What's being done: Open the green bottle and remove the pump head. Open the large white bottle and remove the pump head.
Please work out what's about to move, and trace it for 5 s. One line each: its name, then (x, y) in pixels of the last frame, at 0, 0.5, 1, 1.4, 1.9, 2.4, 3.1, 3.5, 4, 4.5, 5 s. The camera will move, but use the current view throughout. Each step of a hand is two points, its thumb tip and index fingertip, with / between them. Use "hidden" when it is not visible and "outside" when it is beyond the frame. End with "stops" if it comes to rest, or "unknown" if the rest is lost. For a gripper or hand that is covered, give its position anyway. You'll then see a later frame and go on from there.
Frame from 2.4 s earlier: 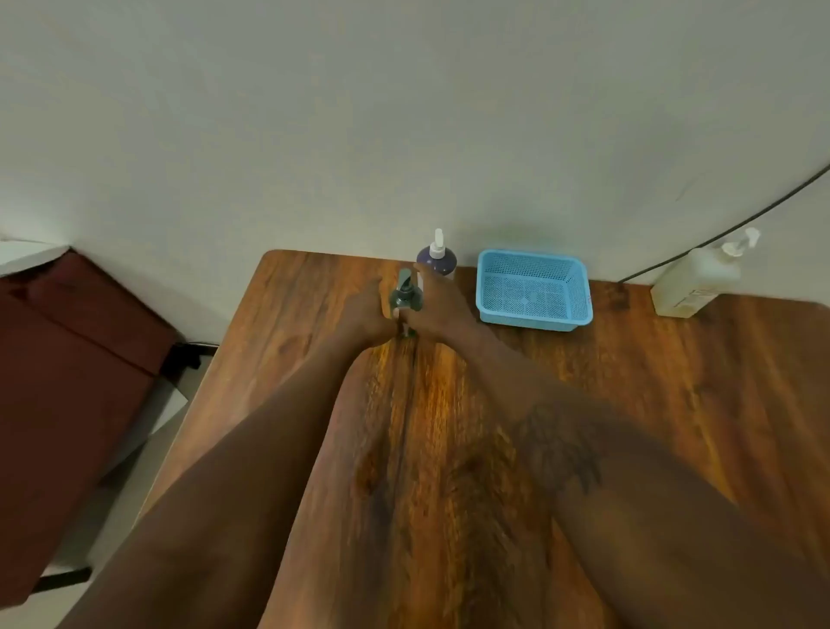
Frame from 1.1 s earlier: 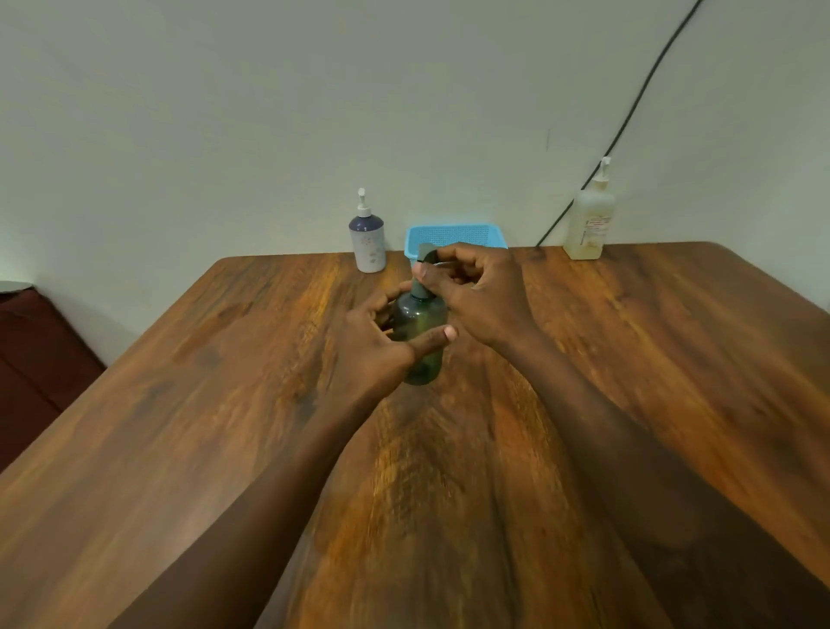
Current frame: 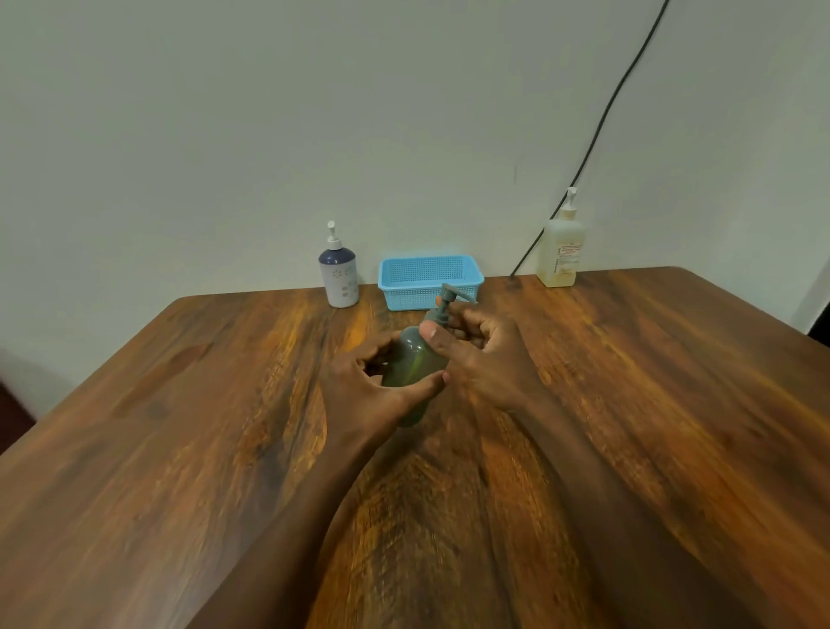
green bottle: (410, 368) (405, 371) (393, 373) (392, 377) (379, 381) (354, 392) (352, 392) (353, 393) (345, 383) stops
green pump head with yellow tube: (441, 310) (438, 329) (430, 331) (435, 340) (470, 315) (461, 335) (411, 422) (412, 428) (395, 434) stops
left hand: (447, 374)/(414, 332) (443, 383)/(402, 333) (428, 389)/(396, 331) (413, 391)/(406, 350) (398, 397)/(381, 336) (376, 392)/(347, 345) (375, 401)/(351, 351) (381, 397)/(354, 332) (384, 382)/(348, 316) (408, 319)/(383, 260) (511, 269)/(487, 221)
right hand: (425, 325)/(434, 308) (429, 341)/(455, 285) (428, 347)/(460, 278) (415, 350)/(433, 296) (454, 311)/(468, 283) (448, 336)/(459, 316) (402, 413)/(416, 402) (395, 412)/(416, 408) (403, 375)/(421, 363) (444, 330)/(473, 305) (519, 272)/(555, 254)

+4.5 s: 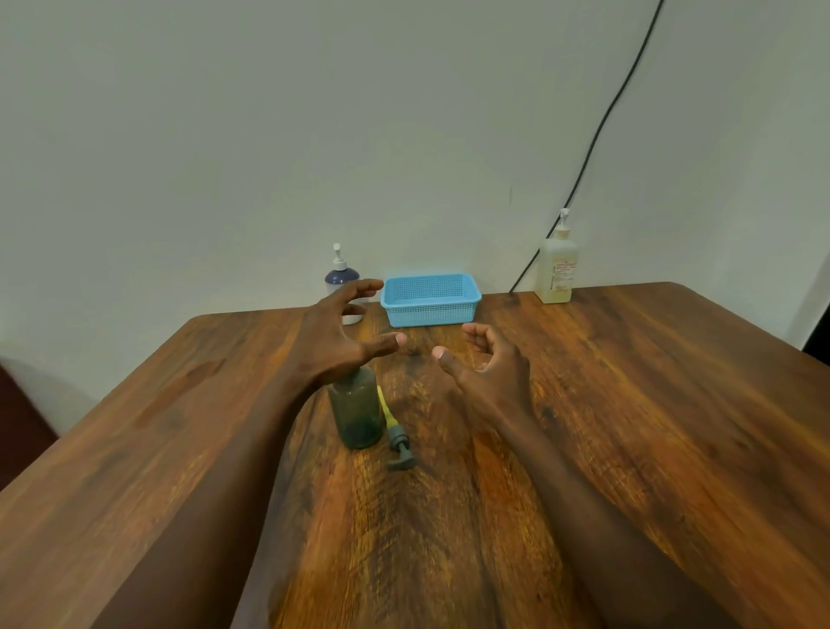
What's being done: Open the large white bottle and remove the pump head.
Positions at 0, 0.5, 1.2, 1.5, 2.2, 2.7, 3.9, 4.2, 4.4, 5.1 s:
large white bottle: (556, 270) (556, 270) (556, 270) (559, 267) (563, 280) (554, 297) (479, 380) (465, 368) (470, 378) (479, 395)
white pump head with tube: (562, 227) (562, 227) (562, 227) (564, 224) (577, 236) (569, 229) (481, 281) (476, 275) (469, 288) (480, 306)
left hand: (406, 333)/(384, 279) (503, 287)/(481, 242) (564, 273)/(538, 240) (568, 272)/(547, 247) (570, 280)/(550, 248) (566, 284)/(540, 247) (487, 367)/(460, 298) (489, 350)/(462, 293) (487, 365)/(459, 313) (498, 379)/(471, 328)
right hand: (441, 344)/(469, 320) (512, 290)/(546, 273) (568, 263)/(596, 249) (567, 264)/(588, 250) (584, 264)/(583, 256) (584, 265)/(585, 252) (465, 288)/(483, 273) (456, 285)/(476, 271) (451, 304)/(469, 283) (456, 329)/(469, 301)

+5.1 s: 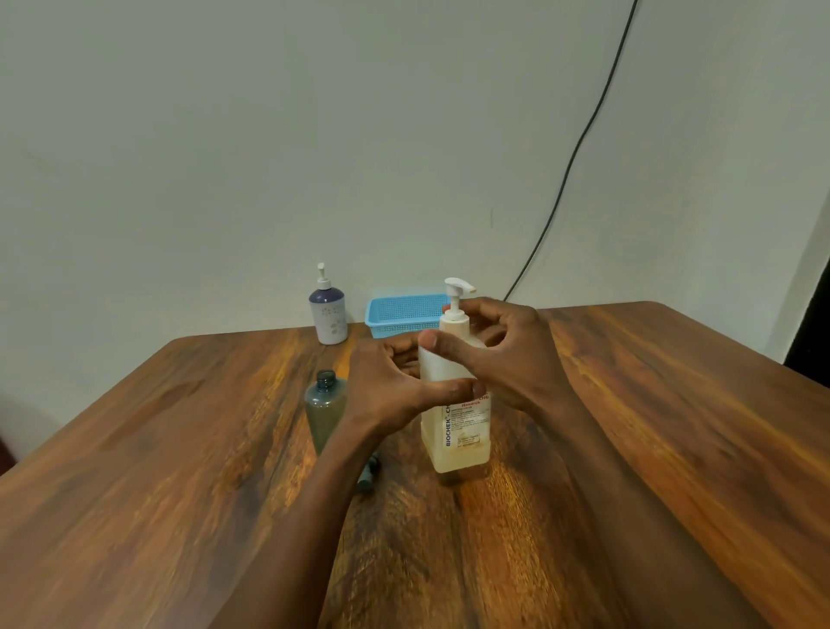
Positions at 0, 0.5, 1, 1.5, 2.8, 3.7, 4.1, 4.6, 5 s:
large white bottle: (455, 403) (451, 409) (445, 407) (441, 408) stops
white pump head with tube: (454, 313) (452, 322) (441, 319) (439, 319) (463, 251) (497, 281) (496, 382) (493, 427) (489, 457)
left hand: (473, 385)/(446, 336) (472, 390)/(444, 337) (469, 389)/(443, 336) (466, 391)/(441, 342) (460, 403)/(432, 353) (456, 407)/(425, 350) (449, 403)/(427, 349) (448, 404)/(409, 341) (405, 382)/(365, 319)
right hand: (429, 335)/(444, 310) (440, 327)/(443, 297) (445, 326)/(441, 294) (442, 326)/(439, 306) (464, 259)/(467, 227) (486, 302)/(512, 243) (483, 393)/(499, 379) (482, 421)/(494, 418) (457, 407)/(464, 347)

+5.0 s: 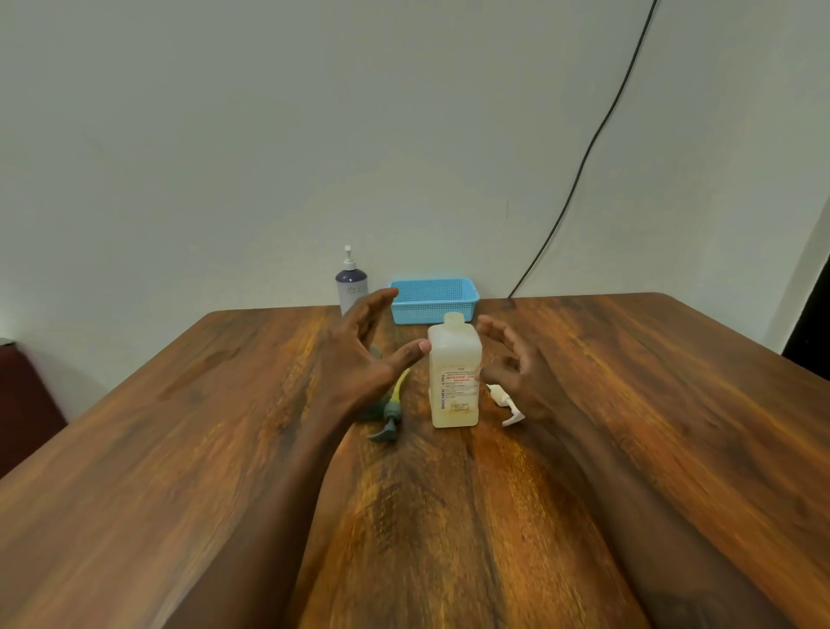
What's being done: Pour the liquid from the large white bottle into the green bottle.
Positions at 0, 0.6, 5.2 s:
green bottle: (371, 406) (371, 406) (377, 384)
left hand: (428, 345)/(394, 291) (377, 378)/(335, 325) (409, 386)/(373, 329)
right hand: (471, 371)/(478, 321) (438, 370)/(449, 325) unknown

